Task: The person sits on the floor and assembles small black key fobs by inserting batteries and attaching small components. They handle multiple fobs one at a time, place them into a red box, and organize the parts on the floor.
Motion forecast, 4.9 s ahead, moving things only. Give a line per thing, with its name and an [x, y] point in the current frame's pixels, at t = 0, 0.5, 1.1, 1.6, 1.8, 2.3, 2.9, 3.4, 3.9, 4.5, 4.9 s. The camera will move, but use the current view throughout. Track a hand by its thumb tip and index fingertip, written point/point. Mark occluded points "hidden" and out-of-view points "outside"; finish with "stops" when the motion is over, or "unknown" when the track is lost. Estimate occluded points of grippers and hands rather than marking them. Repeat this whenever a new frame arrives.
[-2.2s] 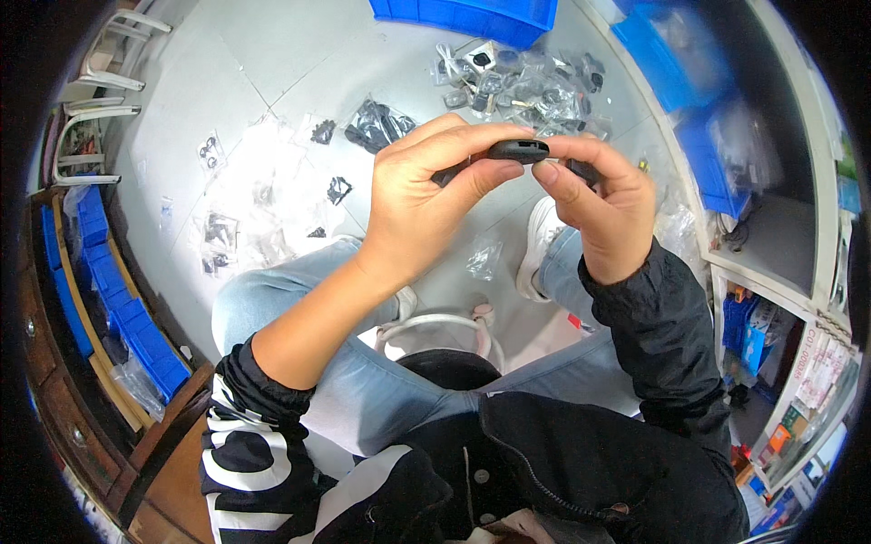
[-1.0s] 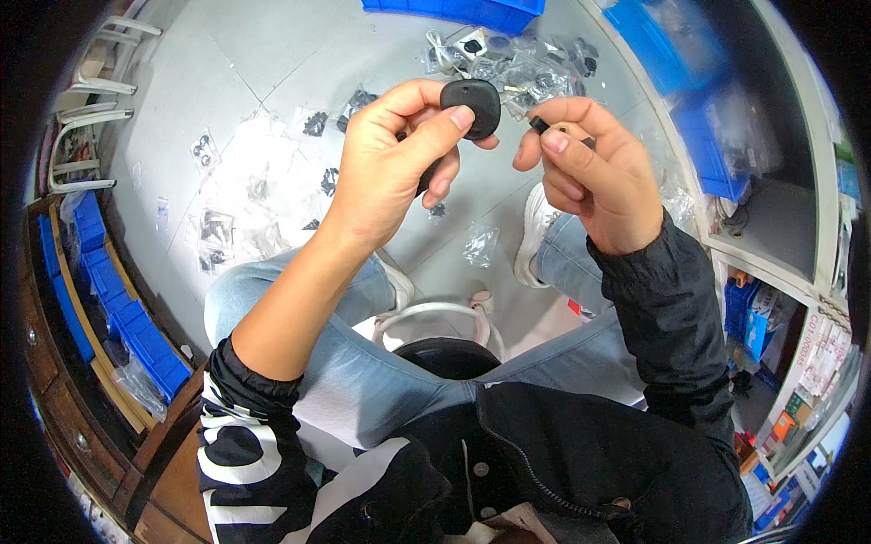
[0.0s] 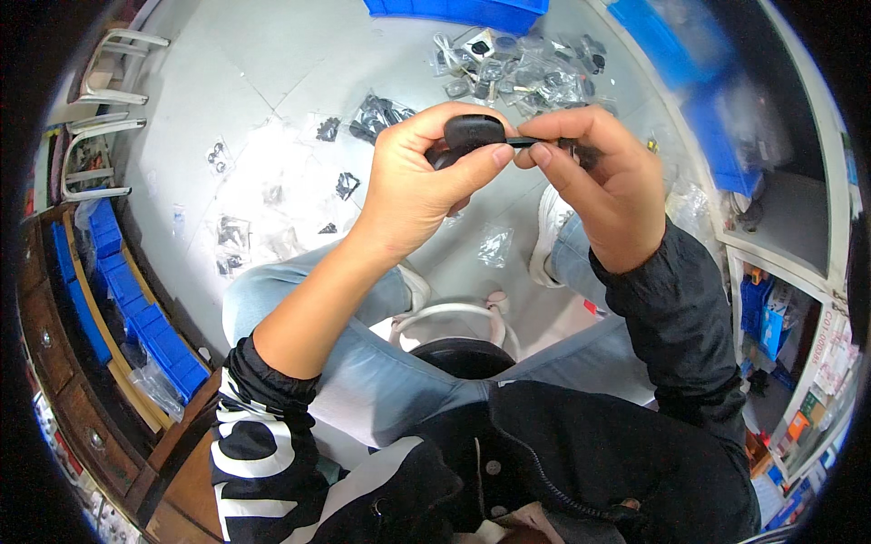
black key fob shell: [475, 132] [491, 152] [498, 154] [504, 153] [505, 159] [504, 156] [480, 159] [483, 159] [472, 109] [490, 176] [478, 175]
black key fob shell: hidden hidden hidden hidden hidden hidden hidden hidden hidden [309, 199] [331, 179]
left hand: [508, 152]/[505, 138] [514, 168]/[519, 144] [518, 175]/[520, 146] [527, 181]/[526, 161] [525, 185]/[521, 167] [528, 181]/[517, 171] [502, 180]/[491, 188] [504, 180]/[496, 188] [474, 128]/[469, 122] [304, 143]/[326, 135] [324, 145]/[347, 148]
right hand: [536, 156]/[532, 134] [551, 159]/[551, 135] [544, 160]/[544, 138] [558, 134]/[520, 126] [546, 143]/[507, 138] [544, 139]/[507, 139] [519, 136]/[491, 153] [521, 142]/[497, 159] [517, 101]/[504, 101] [494, 174]/[498, 177] [475, 165]/[478, 159]

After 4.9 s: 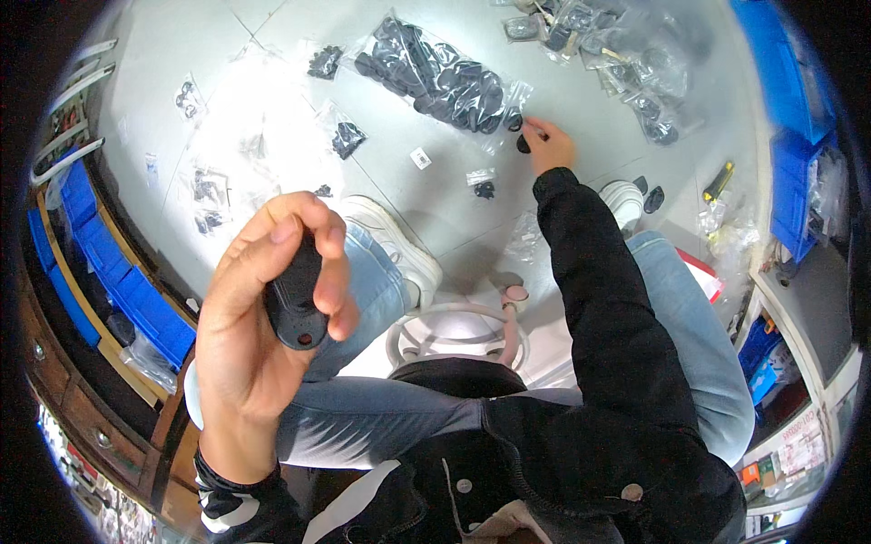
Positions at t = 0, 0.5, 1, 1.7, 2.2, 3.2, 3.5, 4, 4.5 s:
black key fob shell: hidden hidden hidden [384, 247] [615, 337] [674, 402] [719, 373] [729, 433] [735, 428]
black key fob shell: [297, 310] [325, 304] [340, 303] [373, 304] [500, 386] hidden hidden [575, 468] [570, 475]
small black plastic insert: hidden hidden hidden [532, 152] [691, 281] [751, 423] [748, 406] [785, 408] [783, 418]
left hand: [272, 217]/[323, 215] [308, 216]/[347, 216] [326, 212]/[365, 213] [396, 231]/[423, 155] [619, 381]/[635, 303] [695, 411]/[704, 382] [700, 420]/[728, 335] [711, 479]/[768, 373] [724, 442]/[705, 425]
right hand: [523, 129]/[528, 121] [511, 127]/[536, 115] [523, 138]/[537, 146] [539, 130]/[529, 120] [722, 258]/[653, 207] [786, 417]/[747, 398] [787, 410]/[760, 374] [808, 422]/[808, 377] [799, 436]/[805, 389]

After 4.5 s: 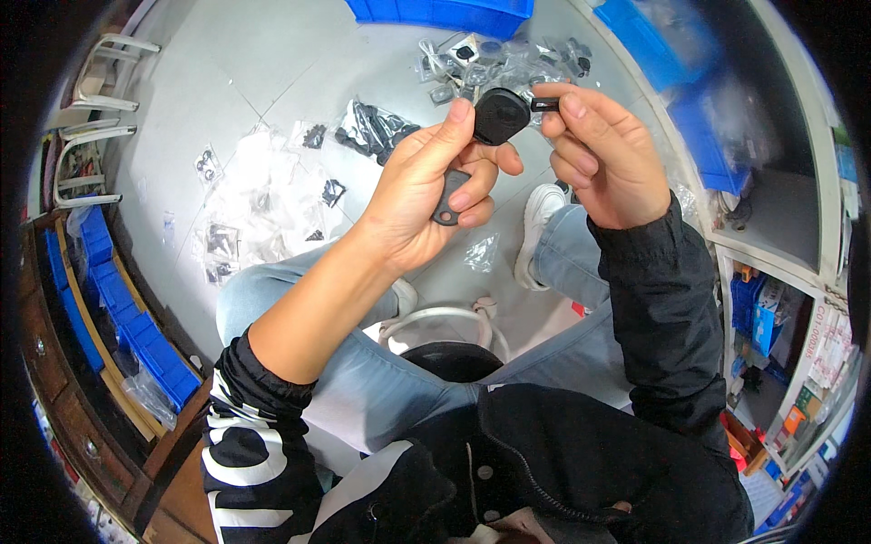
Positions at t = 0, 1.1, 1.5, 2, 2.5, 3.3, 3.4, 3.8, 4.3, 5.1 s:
black key fob shell: [499, 116] [521, 138] [520, 139] [517, 134] [492, 93] [443, 68] [446, 70] [435, 69] [453, 159] [445, 174]
black key fob shell: [449, 199] [457, 206] [453, 205] [449, 206] [449, 182] [430, 158] [429, 159] [450, 155] [476, 134] [468, 137]
small black plastic insert: [544, 105] [545, 128] [543, 128] [541, 130] [560, 125] [475, 173] [476, 171] [493, 157] [517, 139] [514, 141]
left hand: [454, 96]/[510, 143] [492, 125]/[525, 131] [493, 126]/[521, 135] [494, 122]/[518, 125] [443, 84]/[506, 97] [392, 57]/[458, 59] [393, 58]/[459, 60] [379, 57]/[444, 72] [456, 71]/[516, 118] [444, 80]/[514, 129]
right hand: [576, 104]/[538, 87] [564, 133]/[565, 112] [560, 132]/[565, 117] [553, 138]/[560, 123] [571, 119]/[563, 111] [483, 152]/[478, 148] [482, 152]/[474, 142] [470, 160]/[473, 147] [485, 143]/[493, 118] [479, 144]/[483, 119]

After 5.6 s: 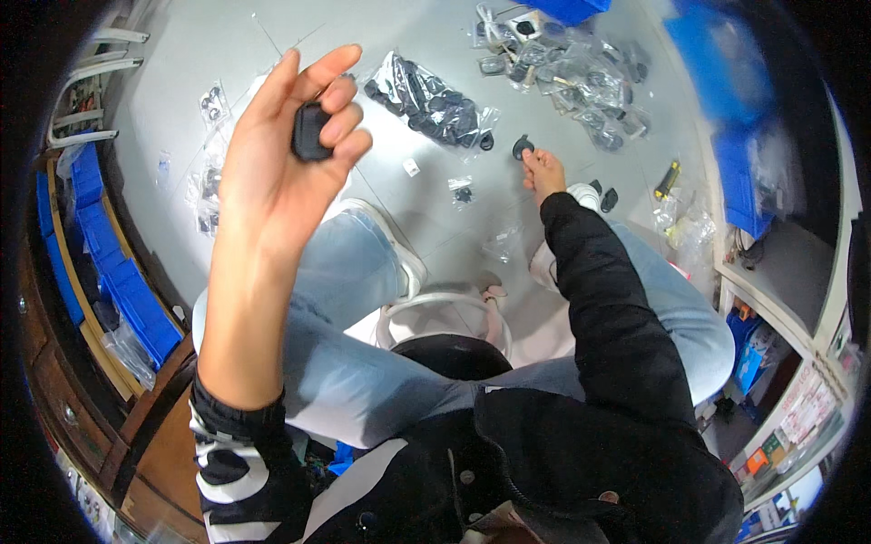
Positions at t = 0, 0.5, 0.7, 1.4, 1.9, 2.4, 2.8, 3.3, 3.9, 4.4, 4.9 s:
black key fob shell: [312, 132] [321, 120] [340, 124] [496, 145] [353, 75] [154, 156] hidden hidden hidden hidden hidden
black key fob shell: [523, 148] [488, 147] stops
small black plastic insert: [559, 158] [533, 154] [527, 154] [608, 169] [560, 194] [542, 206] [447, 194] [471, 230] [437, 196] [409, 168] [393, 166]
small clear bag of black inserts: [351, 149] [351, 149] [351, 149] [351, 149] [351, 149] [351, 149] [351, 149] [351, 149] [374, 177] [383, 170] [379, 147]
left hand: [294, 58]/[361, 55] [309, 52]/[349, 68] [336, 56]/[378, 58] [531, 65]/[560, 86] outside [130, 91]/[149, 81] [308, 152]/[306, 144] [330, 134]/[328, 134] [367, 177]/[364, 177] [377, 177]/[371, 176] [378, 157]/[380, 154]
right hand: [523, 149]/[526, 159] [497, 139]/[491, 145] [525, 133]/[515, 132] [649, 114]/[601, 109] [559, 169]/[546, 183] [535, 176]/[523, 189] [441, 174]/[430, 183] [468, 213]/[458, 221] [376, 165]/[371, 173] [393, 170]/[397, 169] [399, 162]/[389, 159]

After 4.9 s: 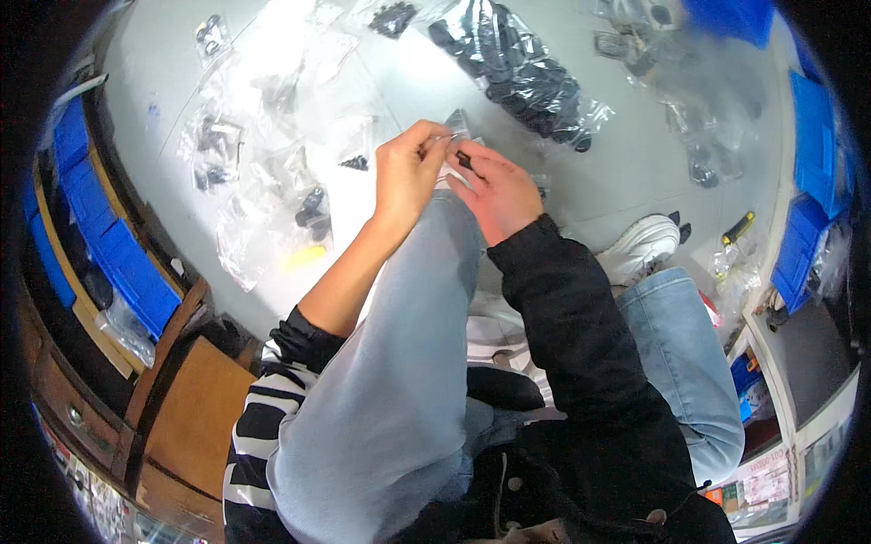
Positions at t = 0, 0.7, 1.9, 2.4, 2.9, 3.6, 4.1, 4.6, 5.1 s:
black key fob shell: [582, 143] [582, 143] hidden [579, 156] [564, 123] hidden hidden hidden hidden
large clear bag of black fob shells: [510, 71] [510, 71] [491, 53] [505, 65] [497, 55] [519, 47] [483, 3] [505, 37] outside
small clear bag of black inserts: [452, 136] [392, 92] [400, 96] stops
left hand: [442, 140]/[445, 134] [387, 96]/[387, 89] [504, 107]/[500, 110] [537, 152]/[543, 115] [542, 144]/[541, 134] [507, 15]/[513, 21] outside outside unknown
right hand: [476, 159]/[459, 145] [585, 158]/[583, 149] [536, 92]/[536, 81] [570, 161]/[589, 145] [572, 128]/[569, 116] [575, 74]/[579, 48] [541, 163]/[556, 146] [567, 68]/[616, 38] outside

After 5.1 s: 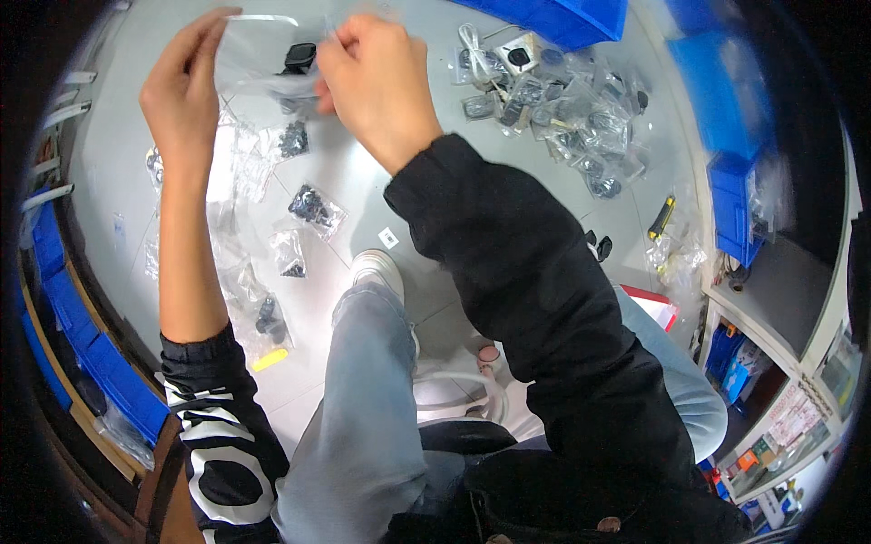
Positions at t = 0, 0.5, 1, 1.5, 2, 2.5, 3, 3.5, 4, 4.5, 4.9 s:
black key fob shell: hidden [379, 213] [408, 225] [450, 194] hidden hidden hidden hidden hidden hidden hidden
large clear bag of black fob shells: [288, 65] [358, 119] [358, 119] [358, 119] [358, 119] [358, 119] [358, 119] [358, 119] [358, 119] [358, 119] hidden
zip bag with two black fobs: [600, 178] [600, 178] [600, 178] [600, 178] [600, 178] [595, 175] [638, 215] [730, 503] [711, 453] [711, 512] [710, 522]
left hand: [221, 38]/[232, 16] [386, 171]/[396, 167] [363, 178]/[427, 170] [395, 210]/[400, 199] [354, 233]/[362, 224] [288, 489]/[278, 460] [473, 429]/[492, 382] [698, 398]/[678, 394] [663, 404]/[666, 402] [683, 421]/[673, 412] [655, 434]/[631, 406]
right hand: [331, 57]/[335, 69] [482, 172]/[479, 172] [407, 233]/[416, 214] [448, 190]/[449, 184] [561, 224]/[561, 223] [581, 185]/[607, 177] [628, 207]/[624, 185] [737, 368]/[733, 330] [706, 285]/[651, 260] [724, 331]/[693, 317] [751, 340]/[734, 320]

